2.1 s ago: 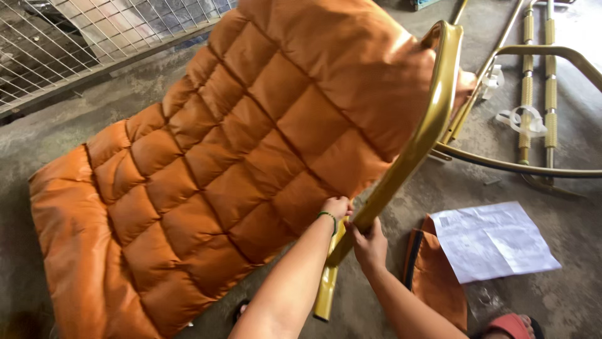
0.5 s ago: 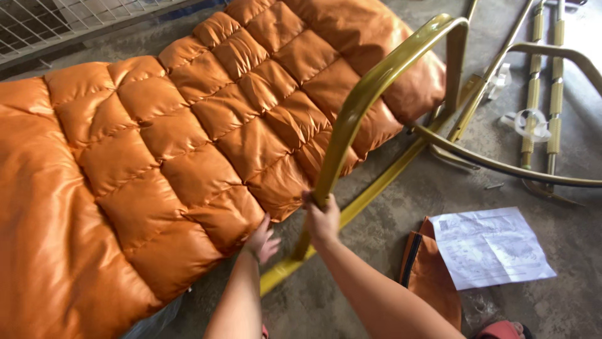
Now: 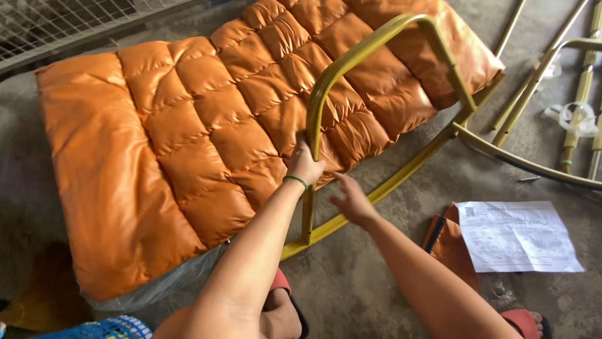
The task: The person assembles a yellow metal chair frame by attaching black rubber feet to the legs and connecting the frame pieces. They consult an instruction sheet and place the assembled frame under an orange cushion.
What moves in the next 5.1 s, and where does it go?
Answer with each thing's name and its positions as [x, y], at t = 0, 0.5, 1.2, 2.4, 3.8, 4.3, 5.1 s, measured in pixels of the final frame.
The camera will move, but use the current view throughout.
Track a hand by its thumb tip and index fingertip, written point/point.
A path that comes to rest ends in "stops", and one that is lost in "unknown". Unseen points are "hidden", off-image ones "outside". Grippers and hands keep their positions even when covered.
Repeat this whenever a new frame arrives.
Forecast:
yellow metal chair side frame: [357, 55] [361, 97] [351, 131] [324, 145] [384, 134] [365, 127] [364, 143]
left hand: [322, 156]/[307, 129] [298, 172]/[299, 158] [299, 203]/[293, 176] [287, 186]/[263, 155] [302, 170]/[306, 167] [221, 224]/[231, 226] [226, 217]/[236, 223]
right hand: [330, 197]/[335, 172] [430, 138]/[466, 96] [411, 105]/[420, 81] [359, 148]/[377, 101] [320, 172]/[312, 151] [295, 171]/[293, 167] [285, 185]/[279, 182]

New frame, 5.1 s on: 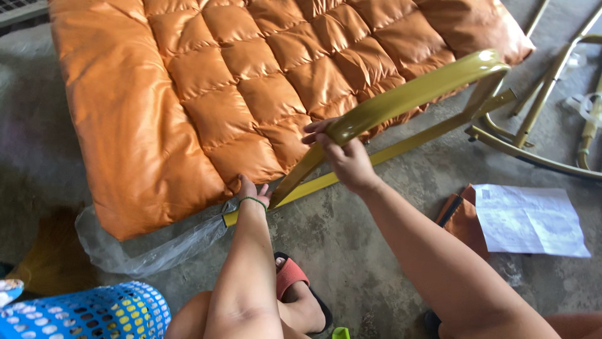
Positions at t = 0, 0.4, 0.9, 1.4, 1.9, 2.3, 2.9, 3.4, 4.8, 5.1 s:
orange quilted chair cushion: [263, 80] [242, 78] [274, 86] stops
yellow metal chair side frame: [414, 94] [389, 84] [415, 97] [410, 55] [407, 66] [388, 65] [395, 65] [444, 60] [440, 66] [443, 69]
white instruction sheet: [530, 220] [530, 220] [530, 220] [530, 220] [430, 244] [394, 229] [392, 230] [423, 157] [420, 171] [421, 174]
left hand: [240, 176]/[248, 184] [262, 174]/[260, 178] [331, 137]/[321, 117] [326, 132]/[311, 116] [333, 121]/[321, 106] [338, 113]/[325, 99] [334, 118]/[322, 104] [362, 108]/[346, 81] [388, 111]/[361, 126] [387, 113]/[361, 128]
right hand: [320, 136]/[313, 132] [310, 136]/[305, 129] [347, 161]/[341, 135] [474, 247]/[471, 244] [368, 218]/[364, 214] [342, 238]/[337, 239] [428, 237]/[431, 237] [496, 173]/[485, 159] [512, 160]/[492, 142] [512, 162]/[492, 145]

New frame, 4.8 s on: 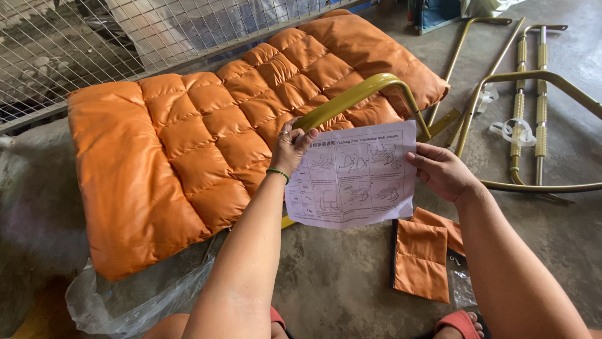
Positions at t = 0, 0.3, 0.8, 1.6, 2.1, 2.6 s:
yellow metal chair side frame: [343, 99] [346, 100] [363, 110] [348, 100] [347, 102] [351, 104]
white instruction sheet: [351, 175] [352, 177] [369, 182] [351, 179] [350, 181] [333, 202]
left hand: [315, 133]/[302, 148] [314, 134]/[303, 150] [342, 143]/[332, 150] [323, 136]/[308, 150] [322, 135]/[308, 150] [316, 134]/[315, 150]
right hand: [411, 155]/[399, 146] [412, 157]/[399, 148] [414, 157]/[410, 152] [411, 161]/[406, 156] [410, 164]/[403, 158] [378, 192]/[372, 191]

